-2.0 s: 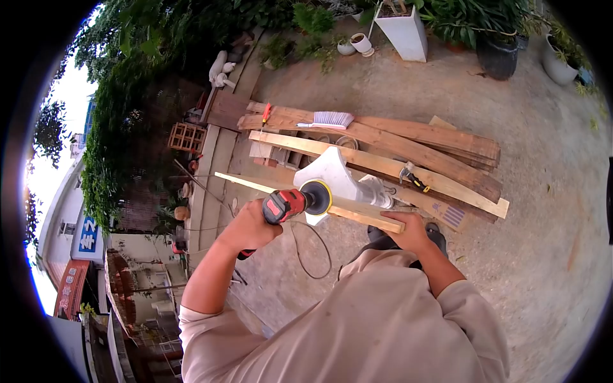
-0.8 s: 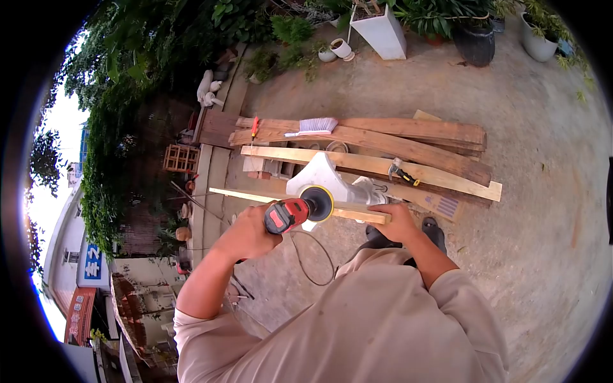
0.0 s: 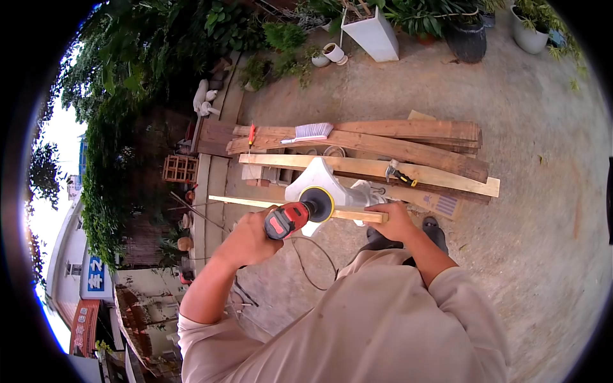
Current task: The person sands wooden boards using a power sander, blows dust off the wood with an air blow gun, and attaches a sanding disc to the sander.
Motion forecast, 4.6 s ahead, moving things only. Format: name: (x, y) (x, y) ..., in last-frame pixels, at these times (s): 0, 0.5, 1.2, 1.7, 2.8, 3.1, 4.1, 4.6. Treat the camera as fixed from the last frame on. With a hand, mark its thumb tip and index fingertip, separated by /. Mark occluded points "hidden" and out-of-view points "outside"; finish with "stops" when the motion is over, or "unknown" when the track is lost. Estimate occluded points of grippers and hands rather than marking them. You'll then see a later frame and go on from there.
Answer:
red cordless drill with sanding disc: (292, 217) (308, 218) (298, 212) (323, 224) (351, 225) (361, 211) (376, 229) (357, 196)
wide pale wooden panel: (308, 208) (307, 209) (308, 210) (305, 208) (299, 209) (310, 210) (315, 213) (322, 214)
left hand: (277, 239)/(284, 213) (287, 239)/(297, 214) (279, 236)/(284, 219) (299, 247)/(312, 219) (323, 241)/(338, 218) (329, 230)/(346, 201) (345, 244)/(360, 223) (329, 216)/(341, 193)

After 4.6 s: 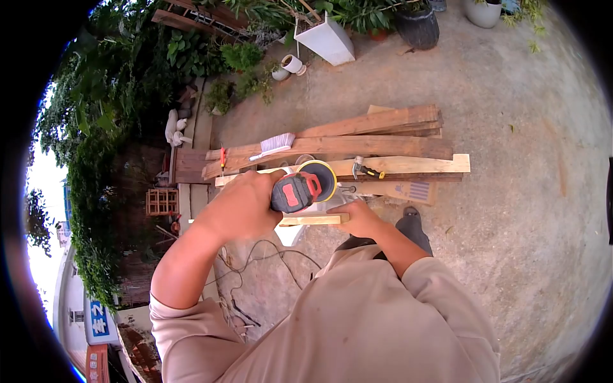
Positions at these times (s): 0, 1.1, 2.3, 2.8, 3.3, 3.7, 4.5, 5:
red cordless drill with sanding disc: (299, 190) (276, 205) (259, 210) (284, 205) (290, 204) (245, 207) (235, 206) (214, 209)
wide pale wooden panel: (285, 218) (281, 228) (296, 225) (296, 222) (291, 221) (290, 225) (282, 227) (277, 224)
left hand: (274, 213)/(283, 190) (258, 226)/(268, 208) (242, 230)/(250, 221) (258, 224)/(268, 215) (263, 225)/(269, 217) (229, 227)/(239, 216) (219, 224)/(225, 220) (202, 227)/(208, 221)
right hand: (332, 226)/(329, 214) (344, 233)/(328, 221) (347, 243)/(332, 227) (341, 239)/(331, 225) stops

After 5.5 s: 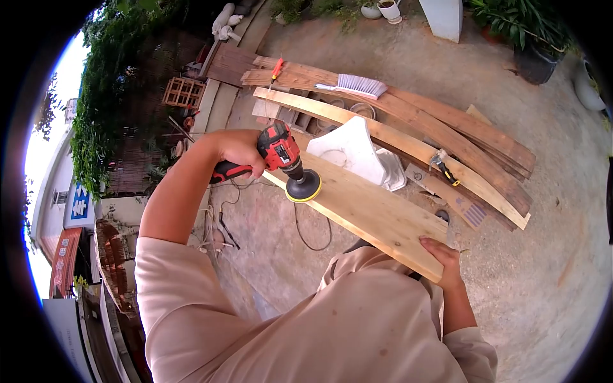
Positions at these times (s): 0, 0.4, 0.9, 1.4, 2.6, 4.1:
red cordless drill with sanding disc: (281, 153) (255, 145) (257, 147) (204, 138) (192, 149) (211, 140)
wide pale wooden panel: (352, 201) (342, 197) (342, 197) (327, 186) (286, 169) (293, 183)
left hand: (258, 177)/(266, 167) (236, 165)/(243, 157) (237, 167)/(244, 159) (199, 152)/(197, 149) (186, 164)/(187, 156) (198, 152)/(201, 146)
right hand: (421, 259)/(423, 241) (422, 258)/(422, 242) (424, 256)/(422, 244) (423, 251)/(426, 235) (303, 208)/(306, 204) (298, 220)/(302, 211)

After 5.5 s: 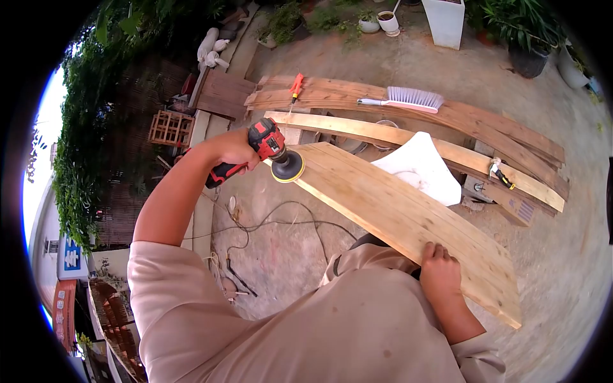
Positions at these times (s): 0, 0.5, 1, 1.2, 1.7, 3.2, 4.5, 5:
red cordless drill with sanding disc: (268, 145) (280, 158) (242, 140) (245, 142) (227, 132) (233, 156) (304, 185) (322, 198)
wide pale wooden panel: (398, 212) (399, 210) (391, 210) (390, 209) (383, 202) (389, 177) (396, 180) (402, 182)
left hand: (250, 168)/(256, 160) (254, 181)/(258, 175) (229, 163)/(231, 156) (232, 164)/(236, 155) (219, 156)/(221, 149) (245, 170)/(243, 161) (312, 206)/(308, 196) (324, 219)/(317, 198)
right hand: (431, 261)/(433, 248) (432, 263)/(432, 248) (432, 264)/(434, 249) (432, 264)/(434, 249) (434, 261)/(436, 246) (455, 217)/(464, 207) stops

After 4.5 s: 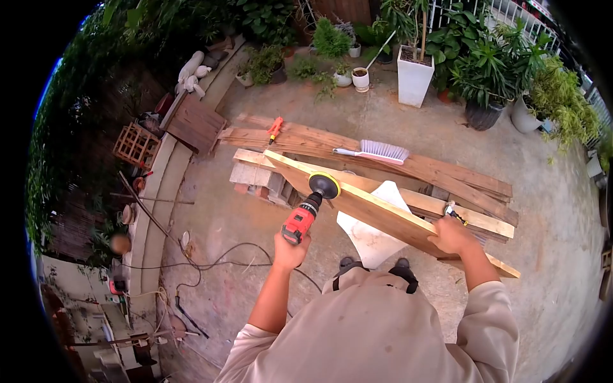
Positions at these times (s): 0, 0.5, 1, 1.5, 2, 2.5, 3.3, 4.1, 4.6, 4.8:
red cordless drill with sanding disc: (303, 216) (323, 227) (335, 236) (327, 230) (366, 249) (381, 258) (437, 281) (467, 281) (477, 297) (436, 303)
wide pale wooden panel: (381, 214) (386, 216) (391, 216) (385, 215) (387, 216) (403, 220) (429, 231) (460, 234) (462, 237) (458, 232)
left hand: (309, 236)/(305, 226) (325, 246)/(319, 227) (336, 254)/(329, 236) (329, 250)/(322, 232) (364, 267)/(358, 246) (381, 274)/(376, 253) (436, 295)/(433, 275) (464, 296)/(464, 281) (475, 309)/(475, 290) (437, 317)/(434, 303)
right hand: (431, 240)/(436, 234) (431, 238)/(436, 231) (433, 236)/(438, 229) (432, 237)/(436, 231) (435, 238)/(437, 233) (446, 255)/(446, 215) (493, 258)/(489, 254) (514, 265)/(505, 257) (514, 263)/(507, 256) (516, 260)/(507, 253)

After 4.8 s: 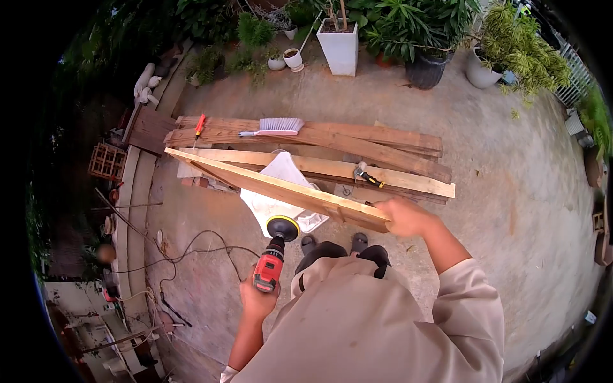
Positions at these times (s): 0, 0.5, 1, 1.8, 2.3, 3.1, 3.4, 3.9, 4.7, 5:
red cordless drill with sanding disc: (270, 266) (260, 275) (221, 271) (153, 171) (159, 163) (208, 129) (199, 142) (179, 165) (181, 155) (179, 156)
wide pale wooden panel: (283, 191) (284, 182) (268, 187) (230, 169) (240, 201) (269, 216) (268, 212) (269, 203) (272, 200) (264, 199)
left hand: (274, 282)/(267, 266) (268, 290)/(268, 287) (236, 276)/(232, 274) (163, 178)/(162, 178) (169, 171)/(168, 168) (210, 142)/(207, 133) (203, 153)/(198, 146) (183, 173)/(178, 173) (188, 157)/(181, 152) (204, 130)/(198, 127)
right hand: (395, 222)/(379, 214) (389, 209)/(380, 200) (386, 228)/(372, 215) (259, 189)/(263, 186) (255, 254)/(252, 246) (267, 257)/(262, 245) (269, 259)/(263, 248) (252, 253)/(252, 238) (250, 249)/(251, 235) (249, 244)/(249, 233)

